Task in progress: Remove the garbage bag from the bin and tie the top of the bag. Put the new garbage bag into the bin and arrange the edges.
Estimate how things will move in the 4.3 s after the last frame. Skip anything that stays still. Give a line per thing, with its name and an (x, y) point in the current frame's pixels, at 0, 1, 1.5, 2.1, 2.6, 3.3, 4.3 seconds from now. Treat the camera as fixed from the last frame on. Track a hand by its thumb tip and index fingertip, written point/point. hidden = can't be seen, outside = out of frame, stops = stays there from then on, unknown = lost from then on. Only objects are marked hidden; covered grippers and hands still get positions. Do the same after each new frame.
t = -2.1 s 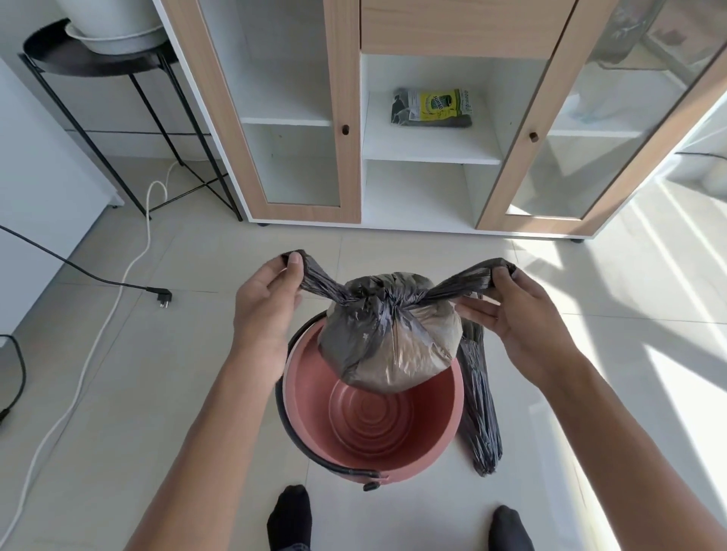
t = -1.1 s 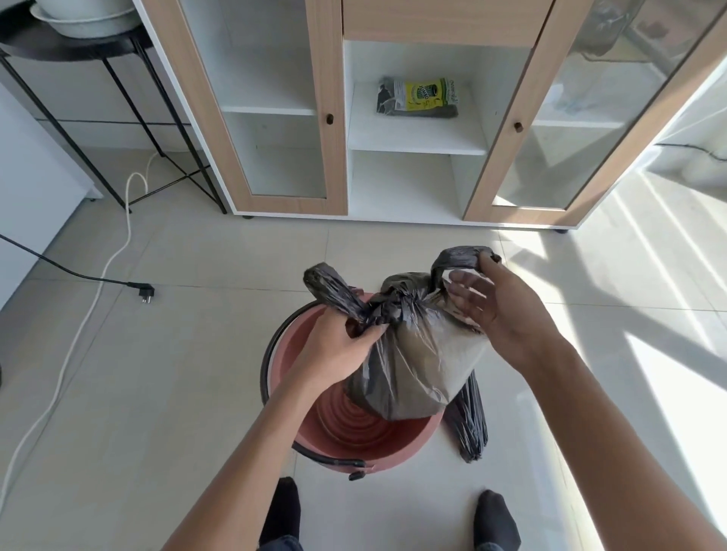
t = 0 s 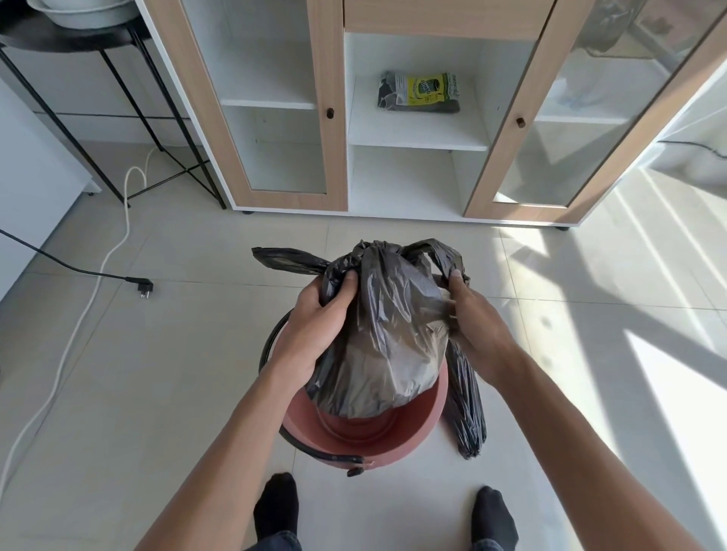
tied full black garbage bag: (381, 329) (186, 348) (195, 407) (211, 422) (197, 425) (214, 410) (214, 410)
new black garbage bag liner: (465, 398) (465, 398) (465, 398) (465, 398) (465, 398) (465, 398) (448, 343)
left hand: (356, 266)/(361, 277) (151, 309)/(147, 320) (168, 397)/(162, 399) (185, 411)/(179, 410) (159, 398)/(161, 389) (327, 333)/(325, 322) (296, 330)/(309, 324)
right hand: (453, 270)/(420, 284) (230, 322)/(226, 322) (219, 366)/(207, 366) (236, 397)/(236, 400) (205, 367)/(222, 350) (438, 320)/(431, 312) (460, 358)/(461, 368)

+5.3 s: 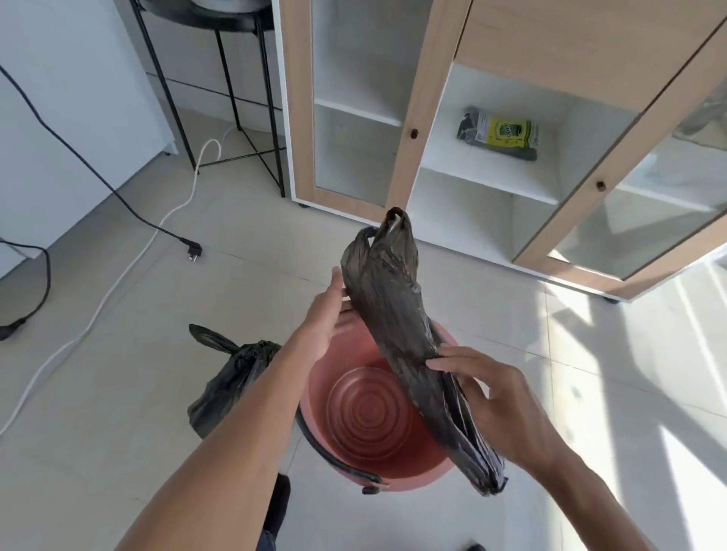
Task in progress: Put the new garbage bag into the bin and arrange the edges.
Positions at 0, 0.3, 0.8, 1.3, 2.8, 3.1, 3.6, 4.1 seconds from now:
new black garbage bag liner: (409, 335) (388, 332) (404, 335) (394, 344) (373, 366) (376, 360) (370, 354) (397, 351)
left hand: (338, 267)/(361, 290) (329, 256)/(330, 280) (364, 237)/(370, 254) (394, 215)/(384, 256) (309, 266)/(318, 281) (362, 287)/(367, 289) (333, 282)/(330, 280) (392, 331)/(398, 301)
right hand: (471, 378)/(429, 364) (464, 378)/(437, 381) (456, 296)/(443, 306) (424, 270)/(427, 297) (528, 376)/(573, 352) (458, 356)/(478, 305) (522, 349)/(515, 342) (529, 347)/(517, 342)

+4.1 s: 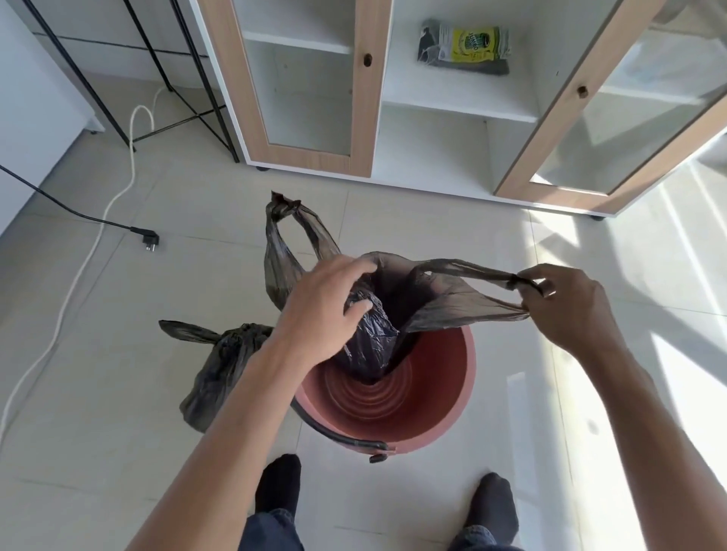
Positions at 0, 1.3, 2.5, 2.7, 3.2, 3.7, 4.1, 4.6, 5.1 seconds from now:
new black garbage bag liner: (384, 312) (354, 331) (343, 306) (349, 304) (361, 301) (361, 309) (368, 312) (368, 320) (381, 318)
left hand: (373, 296)/(374, 261) (294, 367)/(282, 347) (272, 308)/(265, 309) (296, 275)/(278, 278) (293, 290)/(290, 303) (279, 318)/(280, 326) (299, 310)/(312, 288) (304, 396)/(289, 374) (317, 408)/(305, 377)
right hand: (524, 286)/(511, 283) (401, 279)/(412, 271) (424, 259)/(408, 247) (413, 254)/(391, 255) (423, 267)/(412, 267) (463, 307)/(447, 299) (460, 334)/(444, 315) (472, 380)/(469, 377) (475, 381)/(473, 376)

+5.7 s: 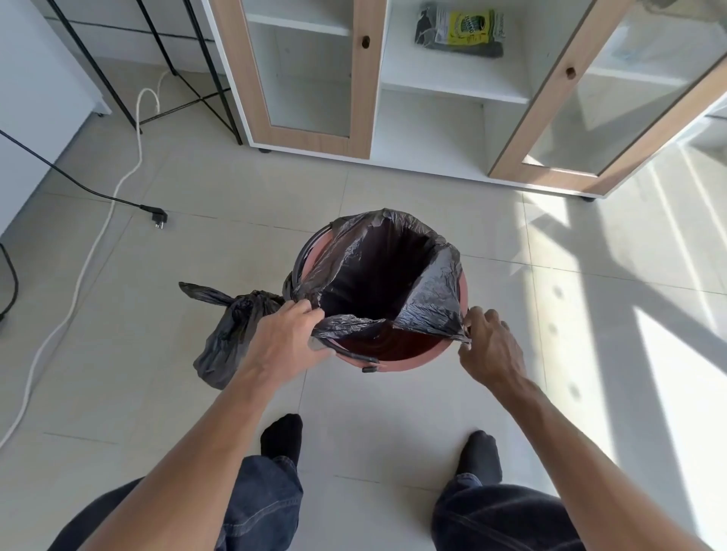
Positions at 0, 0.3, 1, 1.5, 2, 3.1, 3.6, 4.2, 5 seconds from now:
new black garbage bag liner: (381, 276) (379, 277) (383, 284) (383, 290) (384, 293) (391, 300) (391, 298) (378, 291) (374, 292)
left hand: (332, 353)/(315, 334) (366, 372)/(350, 339) (362, 357)/(350, 350) (344, 375)/(335, 380) (361, 381)/(353, 381) (312, 274)/(309, 278) (328, 275)/(320, 289) (285, 268)/(284, 276) (270, 284)/(277, 300)
right hand: (469, 345)/(471, 325) (405, 351)/(402, 301) (447, 348)/(434, 344) (447, 370)/(428, 369) (444, 371)/(428, 375) (463, 301)/(472, 299) (471, 289)/(473, 299) (472, 295)/(471, 299) (469, 300)/(468, 304)

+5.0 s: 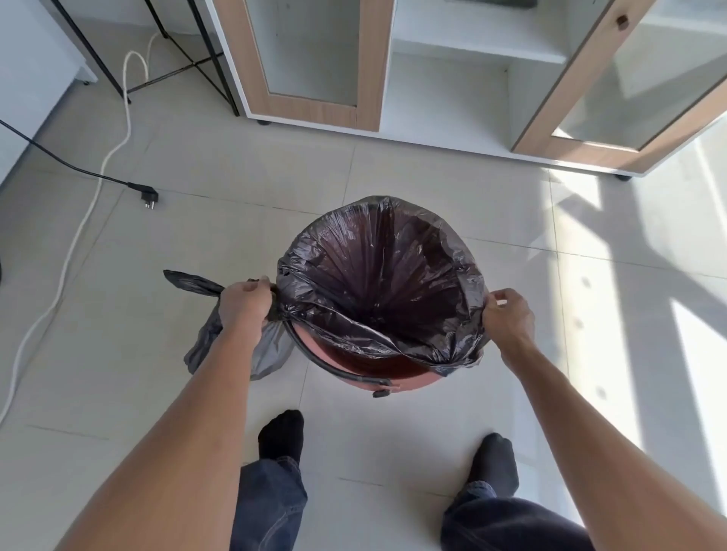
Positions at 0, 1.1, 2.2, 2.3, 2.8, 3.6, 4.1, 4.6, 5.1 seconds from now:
new black garbage bag liner: (382, 284) (384, 294) (383, 303) (383, 303) (384, 301) (379, 301) (375, 296) (385, 295) (388, 296)
left hand: (263, 274)/(271, 292) (324, 384)/(327, 388) (367, 415)/(378, 414) (364, 415)/(374, 414) (336, 399)/(344, 392) (301, 322)/(301, 328) (299, 274)/(282, 293) (316, 323)/(273, 279) (317, 327)/(285, 289)
right hand: (492, 295)/(490, 299) (450, 383)/(441, 383) (441, 398)/(436, 403) (439, 402)/(435, 404) (443, 406)/(438, 406) (470, 309)/(480, 310) (452, 287)/(459, 257) (433, 325)/(446, 318) (416, 326)/(425, 302)

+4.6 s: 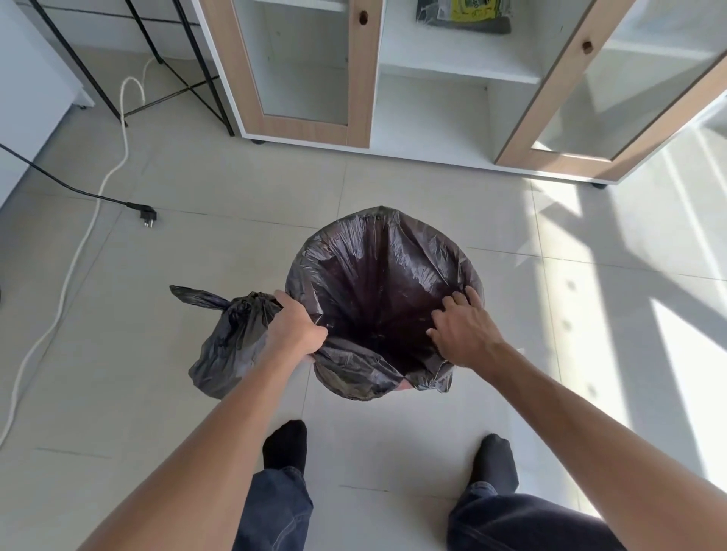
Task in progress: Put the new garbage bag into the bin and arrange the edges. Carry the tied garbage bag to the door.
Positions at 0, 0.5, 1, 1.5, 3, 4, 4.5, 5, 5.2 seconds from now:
tied full black garbage bag: (233, 344) (233, 344) (233, 344) (233, 344) (259, 349) (229, 347) outside hidden hidden
new black garbage bag liner: (382, 301) (384, 302) (387, 301) (386, 302) (402, 270) stops
left hand: (318, 330)/(276, 290) (320, 334)/(288, 299) (317, 314)/(292, 305) (333, 343)/(311, 345) (254, 324)/(263, 310) (178, 354)/(184, 364) unknown
right hand: (429, 328)/(440, 321) (412, 330)/(420, 307) (437, 329)/(443, 335) (472, 297)/(480, 287) (415, 302)/(417, 275) (263, 316)/(258, 324) unknown

